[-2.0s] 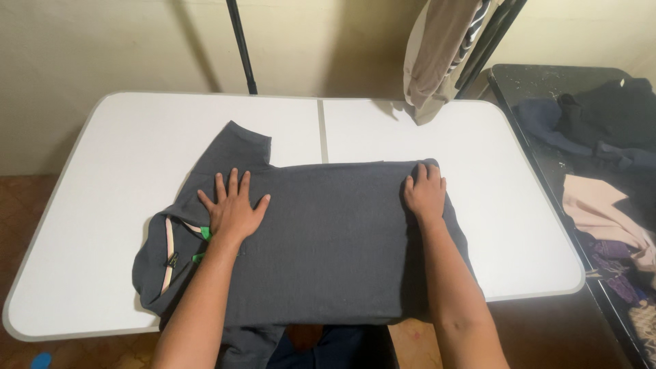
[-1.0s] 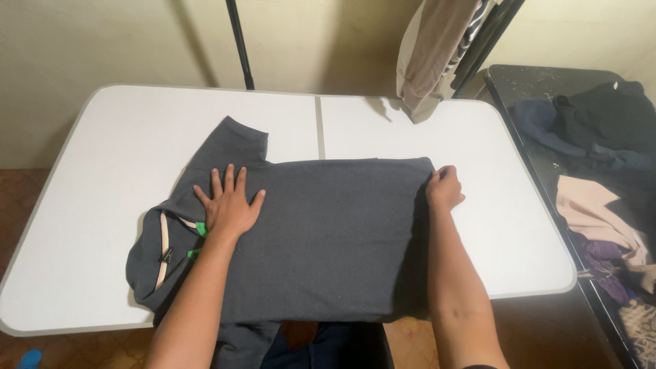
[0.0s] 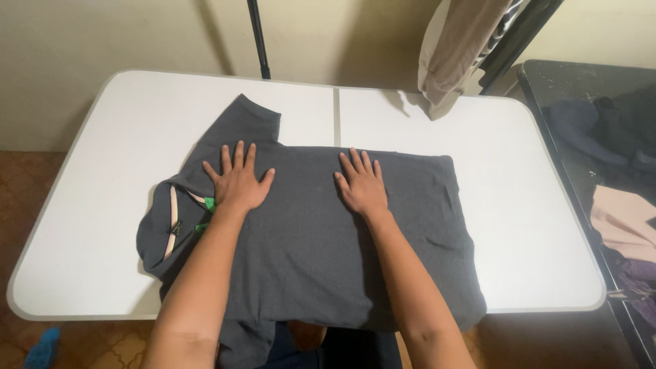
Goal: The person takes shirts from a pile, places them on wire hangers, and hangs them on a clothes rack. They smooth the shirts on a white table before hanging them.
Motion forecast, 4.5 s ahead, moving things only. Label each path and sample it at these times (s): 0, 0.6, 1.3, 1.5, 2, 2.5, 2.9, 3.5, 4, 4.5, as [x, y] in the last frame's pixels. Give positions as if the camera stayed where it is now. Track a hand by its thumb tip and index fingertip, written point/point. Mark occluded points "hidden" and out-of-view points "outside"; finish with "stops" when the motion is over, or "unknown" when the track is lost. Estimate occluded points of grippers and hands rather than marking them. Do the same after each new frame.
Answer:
dark gray polo shirt with green placket: [310, 231] [315, 228] [316, 225] [316, 229] [319, 230] [321, 231] [322, 214] [323, 208] [318, 209] [325, 220]
left hand: [271, 170]/[250, 144] [272, 168]/[251, 141] [295, 195]/[277, 168] [297, 196]/[277, 167] [297, 196]/[277, 168] [312, 230]/[297, 196] [313, 197]/[297, 166] [314, 189]/[295, 156] [302, 210]/[300, 180] [314, 267]/[298, 230]
right hand: [338, 174]/[343, 153] [427, 174]/[440, 156] [333, 197]/[341, 174] [371, 191]/[382, 169] [431, 196]/[441, 176] [363, 247]/[368, 217] [365, 211]/[369, 184] [409, 213]/[418, 189] [432, 223]/[447, 203] [355, 247]/[363, 218]

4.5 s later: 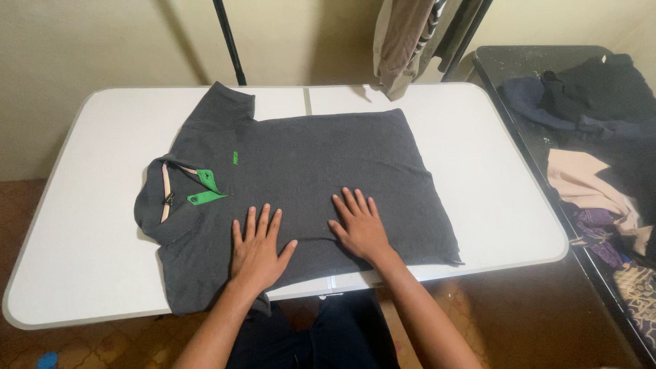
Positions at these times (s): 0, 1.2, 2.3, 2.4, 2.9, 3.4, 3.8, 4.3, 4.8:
dark gray polo shirt with green placket: [301, 198] [298, 190] [299, 189] [299, 190] [296, 188] [296, 172] [300, 167] [291, 167] [288, 175]
left hand: [295, 240]/[278, 209] [296, 239]/[277, 209] [287, 235]/[272, 204] [287, 235]/[272, 203] [270, 225]/[258, 203] [230, 191]/[209, 167] [220, 198]/[207, 177] [178, 226]/[148, 200] [214, 227]/[199, 202]
right hand: [332, 220]/[337, 194] [284, 211]/[276, 193] [386, 155]/[395, 139] [386, 158]/[394, 142] [289, 195]/[280, 177] [284, 169]/[283, 149] [287, 161]/[289, 140] [280, 170]/[275, 151] [226, 228]/[215, 207]

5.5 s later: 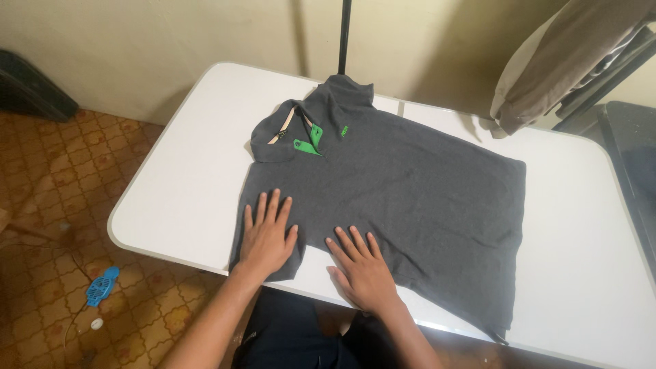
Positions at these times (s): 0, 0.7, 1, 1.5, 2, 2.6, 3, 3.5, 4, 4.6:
dark gray polo shirt with green placket: [375, 188] [378, 191] [375, 190] [368, 187] [382, 190] [376, 195] [377, 199] [364, 209] [356, 224] [356, 228]
left hand: [295, 228]/[285, 198] [297, 264]/[279, 213] [323, 231]/[317, 200] [318, 233]/[313, 202] [328, 235]/[323, 204] [325, 239]/[319, 208] [319, 244]/[315, 212] [308, 263]/[302, 228] [296, 293]/[292, 253] [324, 239]/[323, 207]
right hand: [331, 267]/[330, 239] [332, 270]/[332, 242] [330, 271]/[331, 242] [327, 252]/[330, 229] [350, 239]/[352, 214] [469, 261]/[484, 244] [486, 272]/[503, 256] [477, 279]/[492, 259] [467, 301]/[481, 278] [397, 248]/[407, 223]

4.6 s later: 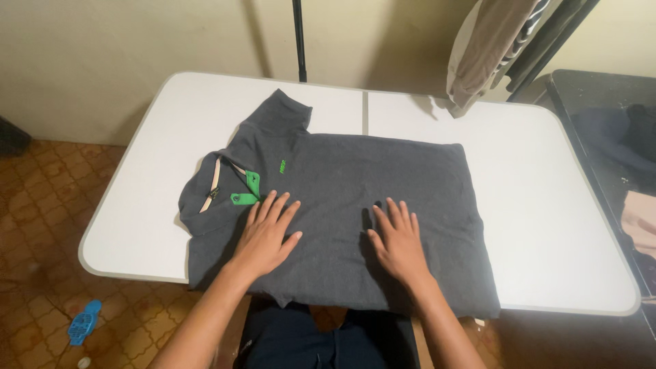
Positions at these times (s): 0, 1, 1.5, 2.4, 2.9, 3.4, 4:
left hand: [299, 233]/[295, 203] [293, 264]/[281, 226] [279, 290]/[283, 277] [295, 202]/[295, 194] [286, 188]/[262, 160] [281, 181]/[258, 157] [284, 180]/[276, 157]
right hand: [373, 233]/[379, 207] [357, 265]/[366, 235] [377, 296]/[373, 284] [328, 227]/[320, 210] [383, 183]/[389, 164] [430, 179]/[445, 164] [333, 195]/[329, 171]

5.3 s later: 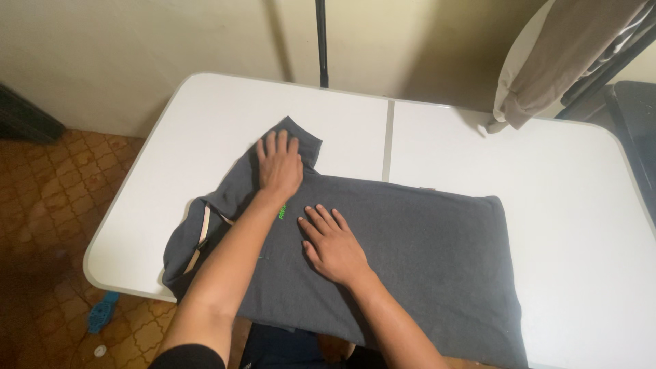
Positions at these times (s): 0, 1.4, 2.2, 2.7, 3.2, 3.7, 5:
left hand: [299, 158]/[293, 139] [288, 190]/[269, 164] [270, 162]/[239, 143] [307, 194]/[289, 169] [286, 173]/[266, 152] [317, 174]/[317, 153] [311, 193]/[301, 168]

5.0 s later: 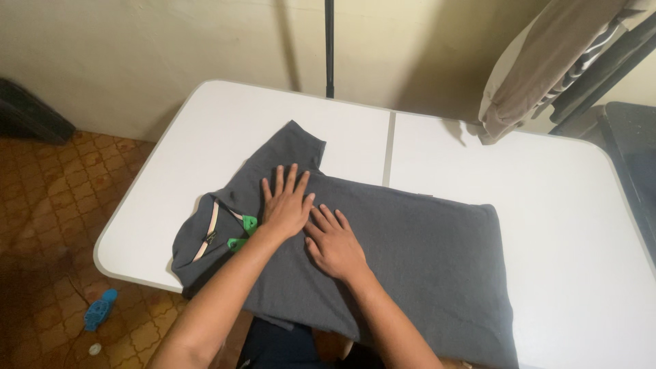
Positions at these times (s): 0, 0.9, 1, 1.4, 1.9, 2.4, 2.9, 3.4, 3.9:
left hand: [311, 193]/[302, 168] [310, 197]/[297, 172] [311, 198]/[297, 172] [311, 196]/[298, 170] [311, 196]/[297, 170] [311, 194]/[296, 168] [310, 195]/[295, 169] [309, 194]/[296, 169] [322, 226]/[312, 203]
right hand: [308, 241]/[305, 218] [428, 222]/[440, 201] [441, 225]/[453, 205] [457, 226]/[469, 206] [458, 221]/[470, 201] [455, 220]/[468, 198] [333, 245]/[333, 220] [435, 234]/[447, 212] [446, 234]/[460, 214]

